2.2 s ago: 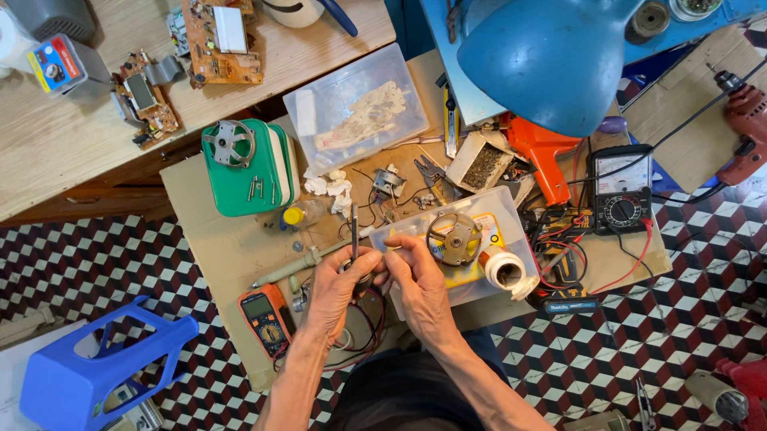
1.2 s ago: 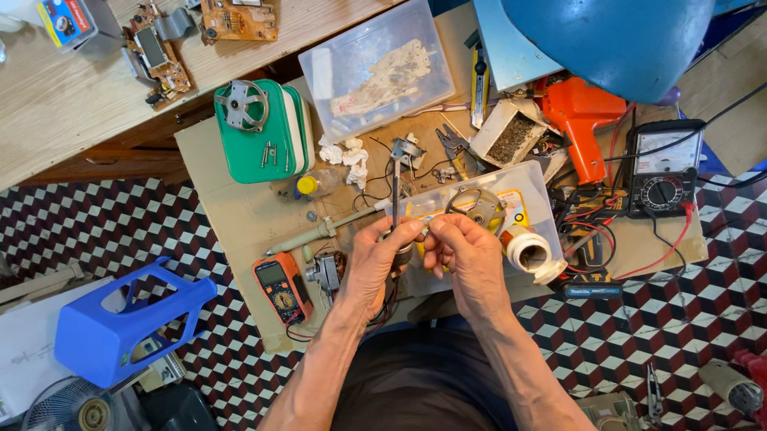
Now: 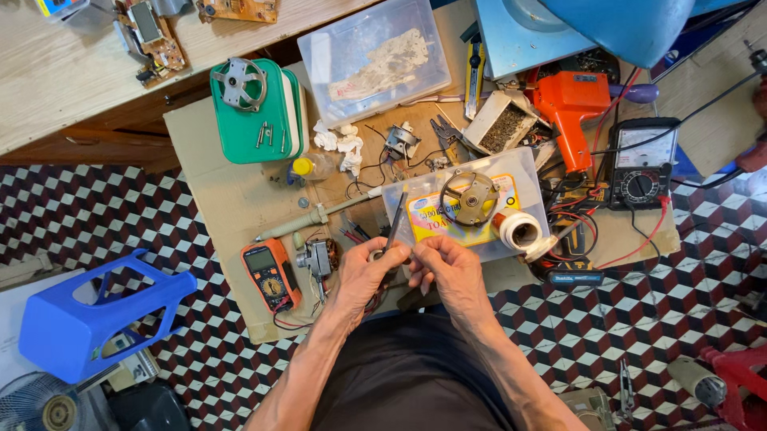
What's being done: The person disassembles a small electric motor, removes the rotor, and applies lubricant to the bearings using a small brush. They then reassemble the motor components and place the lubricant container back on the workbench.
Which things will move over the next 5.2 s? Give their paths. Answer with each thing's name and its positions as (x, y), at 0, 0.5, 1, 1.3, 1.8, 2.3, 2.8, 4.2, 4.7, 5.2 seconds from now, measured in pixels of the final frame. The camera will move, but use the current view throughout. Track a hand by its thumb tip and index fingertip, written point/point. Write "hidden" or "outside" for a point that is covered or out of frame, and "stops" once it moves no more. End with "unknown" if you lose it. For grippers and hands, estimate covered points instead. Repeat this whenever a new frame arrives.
motor rotor with long steel shaft: (385, 263) (366, 334) (353, 353) (340, 343) (435, 300) (448, 248) (447, 256) (487, 265) stops
small bottle with white flip lid: (516, 229) (516, 229) (516, 229) (516, 229) (516, 229) (516, 229) (516, 229) (572, 252) (590, 219) (599, 215)
left hand: (402, 249)/(403, 254) (403, 291)/(416, 283) (407, 293)/(416, 279) (360, 275)/(365, 271) (438, 260)/(424, 245) (451, 219)/(422, 216) (459, 227)/(413, 204) (566, 275)/(564, 232) (503, 227)/(500, 213) (524, 204)/(517, 191)
right hand: (421, 247)/(416, 253) (421, 276)/(419, 274) (496, 274)/(495, 256) (565, 221)/(557, 203) (562, 167)/(553, 162) (502, 161)/(500, 162) (535, 93)/(531, 100) (548, 252)/(555, 211) (556, 236)/(587, 201) (565, 230)/(591, 201)

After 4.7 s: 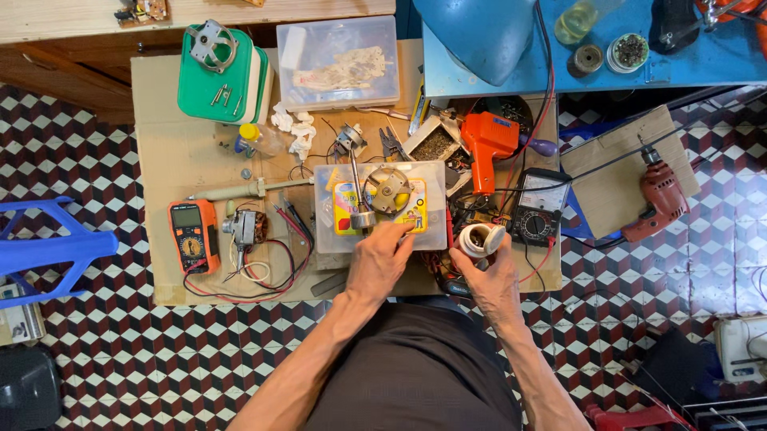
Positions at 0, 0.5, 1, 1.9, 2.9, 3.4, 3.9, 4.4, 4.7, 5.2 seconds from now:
small bottle with white flip lid: (477, 241) (484, 238) (484, 238) (425, 232) stops
small thin washer: hidden hidden hidden hidden (431, 80) (433, 79) (432, 85) (429, 92) (429, 107) hidden
left hand: (410, 237)/(410, 224) (435, 226)/(431, 214) (434, 227)/(429, 222) (415, 146)/(413, 127) (417, 83)/(410, 66) (421, 79)/(428, 77) (416, 84)/(425, 76) (418, 93)/(419, 78) (414, 97)/(412, 79) (395, 222)/(396, 211)
right hand: (452, 254)/(480, 229) (459, 249)/(484, 231) (459, 248)/(483, 228) (459, 244)/(479, 207) (443, 82)/(428, 83) (442, 85)/(438, 83) (440, 97)/(438, 86) (433, 107)/(434, 88) (443, 114)/(440, 102) (422, 255)/(440, 212)

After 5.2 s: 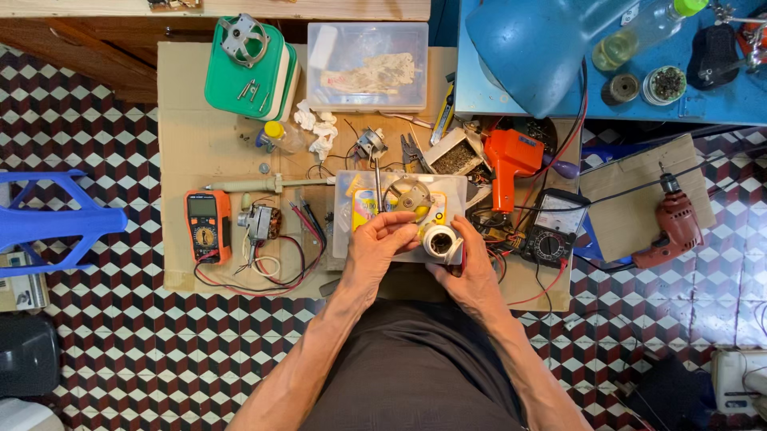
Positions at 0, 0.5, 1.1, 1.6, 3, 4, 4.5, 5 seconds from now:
small bottle with white flip lid: (440, 243) (456, 279) (458, 276) (482, 276) (436, 257) (445, 208) (448, 214) (445, 217)
left hand: (411, 228)/(411, 216) (435, 239)/(440, 228) (425, 231)/(433, 220) (434, 231)/(432, 221) (418, 171)/(449, 189) (405, 150)/(436, 141) (404, 149)/(440, 140) (402, 148)/(449, 146)
right hand: (435, 263)/(456, 221) (446, 301)/(461, 257) (450, 298)/(458, 257) (471, 297)/(480, 260) (438, 268)/(451, 221) (438, 234)/(468, 189) (433, 234)/(457, 206) (430, 234)/(454, 207)

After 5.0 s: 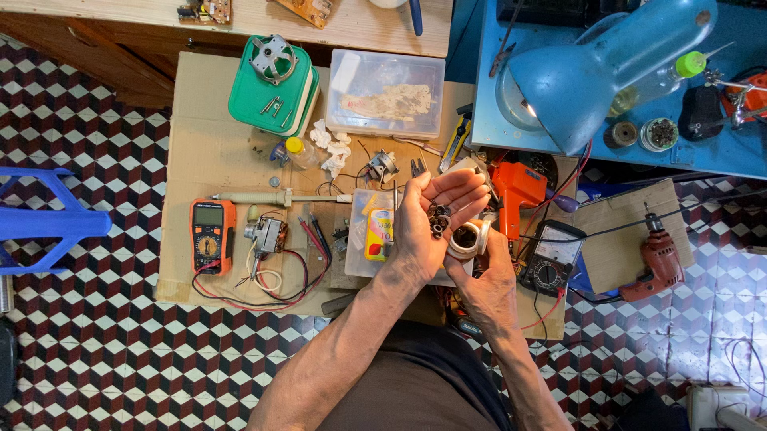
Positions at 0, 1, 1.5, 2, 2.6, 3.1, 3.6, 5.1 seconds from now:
small bottle with white flip lid: (466, 241) (561, 195) (597, 122) (611, 122) stops
handful of small dark washers: (437, 219) (378, 237) (406, 223) (441, 219) (449, 227) (455, 227) (455, 235) (435, 240)
small shiny ring washer: hidden hidden hidden hidden hidden (468, 212) (479, 215) (491, 214)
left hand: (421, 173)/(466, 175) (364, 195)/(392, 187) (390, 176)/(428, 163) (426, 169)/(471, 162) (437, 173)/(489, 177) (445, 176)/(495, 179) (459, 192)/(493, 192) (430, 191)/(446, 207)
right hand: (443, 255)/(466, 231) (523, 194)/(556, 183) (559, 120)/(600, 116) (473, 222)/(473, 213) (467, 218)/(467, 204) (477, 218)/(477, 214) (488, 218)/(487, 218) (502, 222)/(496, 220)

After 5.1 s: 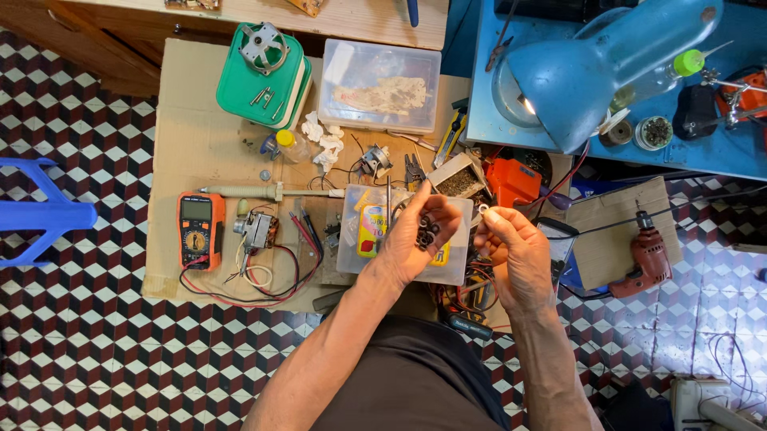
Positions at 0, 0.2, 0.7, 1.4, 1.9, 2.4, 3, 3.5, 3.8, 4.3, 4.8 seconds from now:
small bottle with white flip lid: (609, 122) (609, 122) (609, 122) (593, 119) (475, 215) (431, 230) (415, 231) (437, 236) (441, 239) (443, 245) (453, 245)
handful of small dark washers: (427, 233) (424, 231) (443, 243) (407, 217) (398, 210) (388, 215) (375, 213) (401, 216) (403, 222) (404, 226) (411, 230)
left hand: (423, 184)/(438, 200) (420, 182)/(437, 199) (458, 209)/(462, 214) (408, 175)/(418, 177) (387, 166)/(398, 165) (370, 171)/(384, 169) (357, 171)/(372, 171) (386, 175)/(401, 177) (391, 179)/(402, 181) (391, 188)/(400, 190) (399, 191)/(407, 192)
right hand: (494, 217)/(488, 214) (490, 222)/(485, 218) (482, 219)/(475, 220) (594, 119)/(606, 118) (491, 221)/(506, 196) (419, 246)/(439, 209) (404, 254)/(423, 216) (467, 258)/(470, 226) (469, 262)/(473, 231) (471, 266)/(474, 237) (483, 268)/(485, 239)

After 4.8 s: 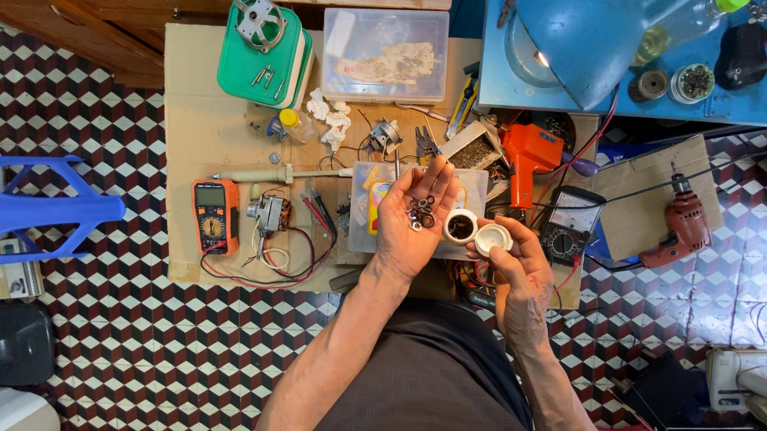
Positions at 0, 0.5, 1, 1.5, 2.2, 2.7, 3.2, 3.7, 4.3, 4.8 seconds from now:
small bottle with white flip lid: (461, 227) (458, 232) (457, 235) (423, 239) (419, 235) (421, 237) (423, 234) (424, 228) (428, 222) (422, 221)
handful of small dark washers: (421, 213) (419, 218) (415, 223) (378, 238) (370, 239) (383, 227) (395, 222) (400, 215) (401, 208) hidden
left hand: (407, 174)/(415, 174) (406, 179)/(416, 179) (403, 183)/(417, 181) (365, 203)/(376, 201) (356, 203)/(366, 203) (368, 190)/(379, 190) (379, 185)/(394, 184) (386, 181)/(399, 182) (387, 180)/(399, 177) (385, 185)/(398, 184)
right hand: (497, 251)/(500, 220) (496, 256)/(497, 225) (490, 259)/(493, 229) (452, 257)/(451, 229) (453, 264)/(470, 225) (423, 260)/(437, 224) (419, 257)/(434, 221) (424, 251)/(436, 214) (428, 245)/(440, 209) (421, 243)/(434, 206)

